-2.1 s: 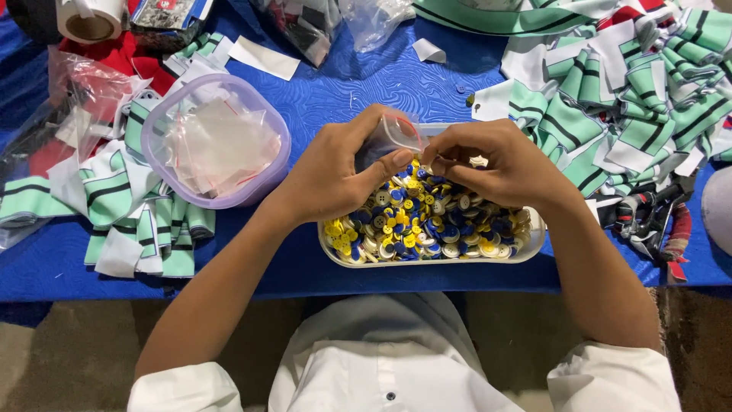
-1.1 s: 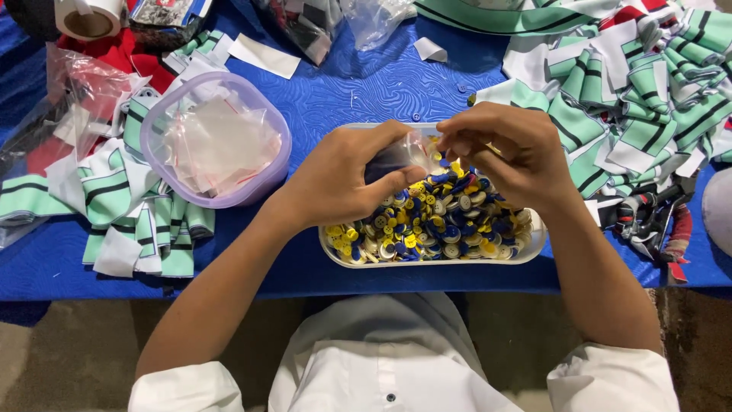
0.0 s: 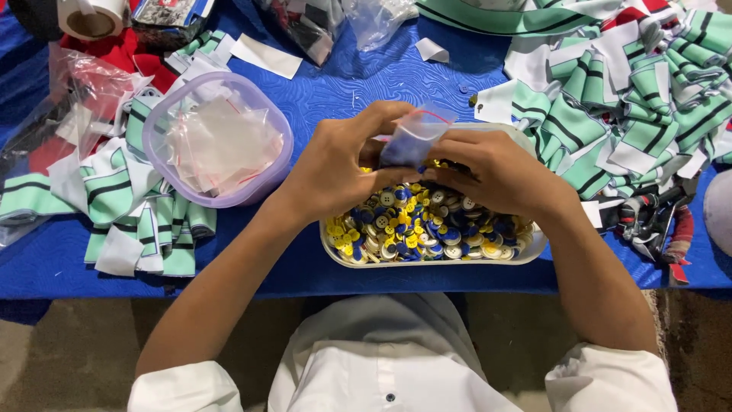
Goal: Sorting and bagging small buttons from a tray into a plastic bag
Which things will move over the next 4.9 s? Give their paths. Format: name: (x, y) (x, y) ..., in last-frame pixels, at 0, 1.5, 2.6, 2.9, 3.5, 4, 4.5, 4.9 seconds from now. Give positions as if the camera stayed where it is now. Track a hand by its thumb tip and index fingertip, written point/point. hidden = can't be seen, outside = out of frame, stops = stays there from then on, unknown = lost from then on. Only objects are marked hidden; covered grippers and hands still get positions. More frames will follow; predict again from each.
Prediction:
small clear zip bag with blue buttons: (414, 137) (407, 151) (404, 143) (401, 142) (406, 136) (416, 142) (391, 111) (393, 125)
left hand: (418, 181)/(421, 112) (412, 174)/(419, 151) (415, 168)/(428, 144) (413, 174)/(421, 156) (421, 165)/(427, 129) (431, 175)/(431, 140) (417, 138)/(418, 114) (416, 141)/(407, 123)
right hand: (430, 178)/(415, 162) (446, 162)/(431, 155) (443, 163)/(428, 150) (446, 164)/(430, 154) (439, 170)/(424, 154) (433, 166)/(427, 152) (444, 147)/(423, 139) (443, 155)/(418, 143)

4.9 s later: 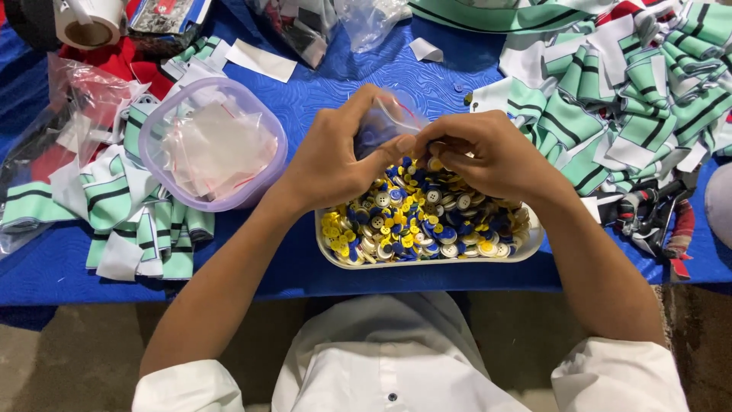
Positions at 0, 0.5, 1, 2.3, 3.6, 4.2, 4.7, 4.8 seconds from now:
small clear zip bag with blue buttons: (385, 125) (392, 134) (400, 148) (392, 115) (396, 113) (388, 108) (389, 117) (390, 119)
left hand: (409, 141)/(400, 123) (416, 152)/(403, 139) (419, 175)/(408, 152) (414, 143)/(407, 104) (410, 147)/(407, 104) (403, 132)/(406, 102) (408, 139)/(406, 103) (408, 140)/(407, 103)
right hand: (438, 154)/(413, 143) (436, 144)/(418, 130) (432, 149)/(417, 143) (419, 185)/(406, 177) (441, 146)/(416, 141) (443, 153)/(409, 149) (432, 159)/(410, 149) (431, 159)/(410, 146)

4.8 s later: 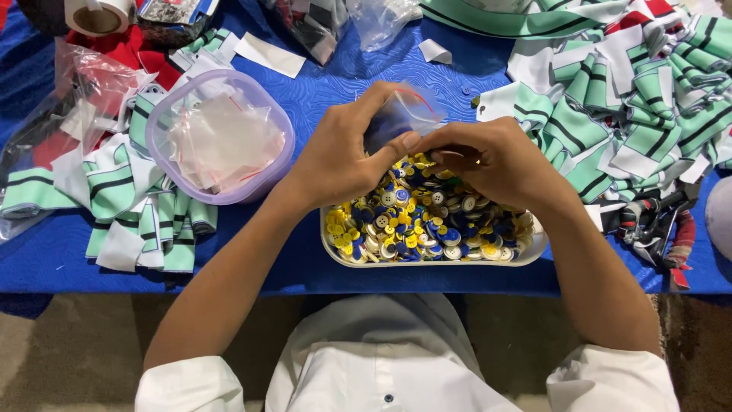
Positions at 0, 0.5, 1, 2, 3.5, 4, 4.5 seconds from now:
small clear zip bag with blue buttons: (401, 118) (398, 127) (407, 139) (405, 97) (406, 116) (400, 113) (398, 122)
left hand: (419, 140)/(420, 103) (428, 151)/(406, 117) (432, 157)/(405, 139) (421, 148)/(411, 62) (419, 155)/(421, 106) (418, 146)/(422, 102) (414, 145)/(415, 123)
right hand: (439, 160)/(419, 146) (461, 142)/(433, 131) (459, 124)/(451, 121) (423, 181)/(404, 152) (447, 155)/(425, 143) (434, 166)/(419, 160) (436, 159)/(422, 157)

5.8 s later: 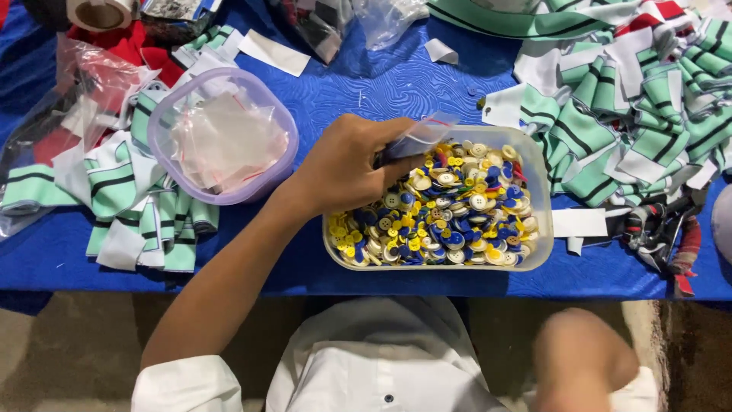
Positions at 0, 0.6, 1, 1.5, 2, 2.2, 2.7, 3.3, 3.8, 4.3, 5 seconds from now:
small clear zip bag with blue buttons: (416, 138) (399, 131) (415, 129) (402, 129) (400, 132) (402, 133) stops
left hand: (423, 159)/(435, 140) (410, 152)/(425, 126) (429, 159)/(429, 127) (428, 157)/(421, 127) (428, 153)/(423, 135) (429, 156)/(426, 135) stops
right hand: (523, 211)/(495, 201) (542, 355)/(447, 356) (504, 363)/(434, 335) (416, 214)/(393, 177) (431, 178)/(411, 166) (429, 181)/(407, 163) (432, 177)/(423, 164) (433, 176)/(421, 164) (431, 178)/(417, 165) (429, 184)/(418, 164) (433, 176)/(425, 160)

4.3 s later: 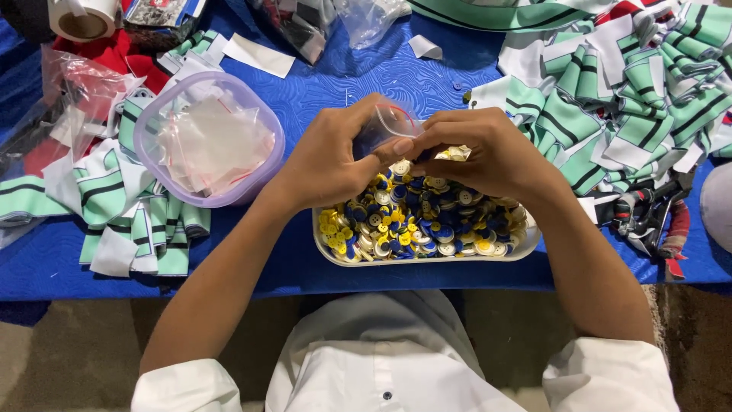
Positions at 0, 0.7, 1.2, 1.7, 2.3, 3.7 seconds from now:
small clear zip bag with blue buttons: (384, 128) (385, 129) (381, 140) (383, 150) (384, 140) (398, 159)
left hand: (410, 145)/(411, 129) (411, 146)/(410, 130) (412, 164)/(407, 141) (411, 160)/(424, 135) (410, 147)/(418, 130) (399, 170)/(402, 146)
right hand: (415, 175)/(402, 155) (419, 167)/(410, 151) (417, 170)/(411, 151) (422, 161)/(416, 150) (422, 150)/(409, 143) (421, 165)/(434, 164)

